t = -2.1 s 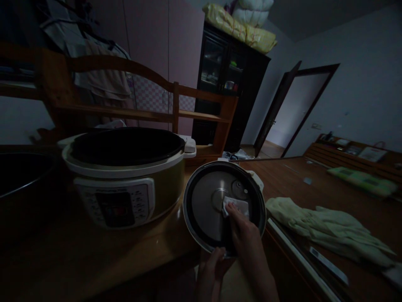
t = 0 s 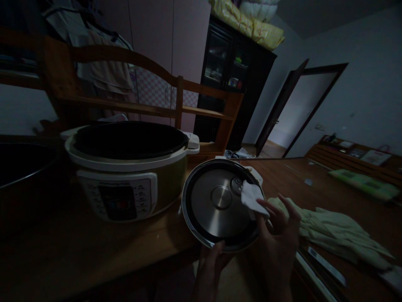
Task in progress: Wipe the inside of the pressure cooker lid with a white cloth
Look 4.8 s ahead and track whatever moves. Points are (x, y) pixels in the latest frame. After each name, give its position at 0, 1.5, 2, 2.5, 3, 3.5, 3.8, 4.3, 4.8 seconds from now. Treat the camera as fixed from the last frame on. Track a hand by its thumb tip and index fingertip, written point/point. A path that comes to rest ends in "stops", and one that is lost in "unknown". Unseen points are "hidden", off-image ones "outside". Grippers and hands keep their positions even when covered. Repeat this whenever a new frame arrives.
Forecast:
small white cloth: (253, 199) (214, 213) (217, 213) (229, 204) (220, 200) (213, 208) stops
right hand: (259, 211)/(273, 199) (224, 221)/(218, 214) (223, 223)/(217, 225) (230, 222)/(225, 213) (218, 226)/(210, 210) (226, 219)/(218, 204) (226, 219)/(221, 202) (232, 216)/(226, 209) (230, 220)/(222, 207)

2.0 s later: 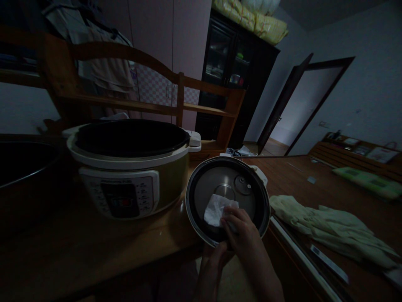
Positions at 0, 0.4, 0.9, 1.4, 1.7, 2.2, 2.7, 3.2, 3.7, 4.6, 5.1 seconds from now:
small white cloth: (220, 211) (231, 202) (223, 198) (215, 206) (216, 206) (218, 208) (217, 206) (222, 206) (224, 209) (225, 214) (225, 215)
left hand: (225, 240)/(219, 225) (227, 240)/(220, 224) (219, 233)/(220, 223) unknown
right hand: (225, 221)/(219, 223) (233, 220)/(227, 211) (220, 224)/(213, 208) (228, 217)/(221, 202) (228, 217)/(224, 200) (234, 214)/(228, 207) (233, 218)/(224, 205) (235, 212)/(230, 204) (243, 207)/(237, 202) (240, 202)/(242, 202) (240, 204)/(242, 199)

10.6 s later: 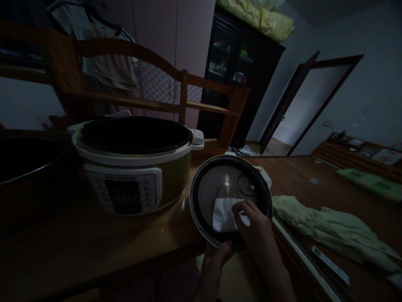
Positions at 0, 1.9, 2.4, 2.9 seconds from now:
small white cloth: (229, 214) (214, 199) (223, 196) (225, 211)
left hand: (228, 239)/(223, 225) (218, 230)/(222, 223) (217, 229)/(220, 224) (223, 232)/(222, 227)
right hand: (238, 211)/(233, 212) (219, 216)/(203, 196) (230, 212)/(214, 192) (238, 222)/(220, 203)

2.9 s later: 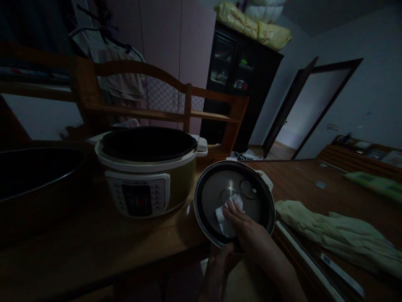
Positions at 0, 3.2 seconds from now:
small white cloth: (229, 214) (229, 182)
left hand: (227, 235)/(226, 230) (230, 242)/(226, 230)
right hand: (241, 225)/(223, 207) (230, 193)/(225, 181)

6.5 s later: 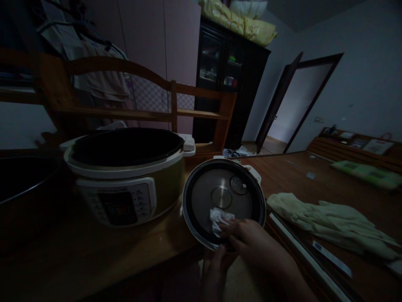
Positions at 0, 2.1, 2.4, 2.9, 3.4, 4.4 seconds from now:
small white cloth: (220, 221) (226, 219) (239, 196) (226, 188) (218, 202) (215, 185)
left hand: (218, 234)/(220, 229) (219, 238)/(223, 232) (228, 245)/(221, 234) (229, 246)/(220, 233) (228, 242)/(222, 231) (219, 237)/(222, 235)
right hand: (231, 233)/(224, 239) (233, 237)/(229, 241) (240, 214)/(232, 203) (231, 212)/(220, 192) (228, 233)/(211, 214) (220, 213)/(208, 197)

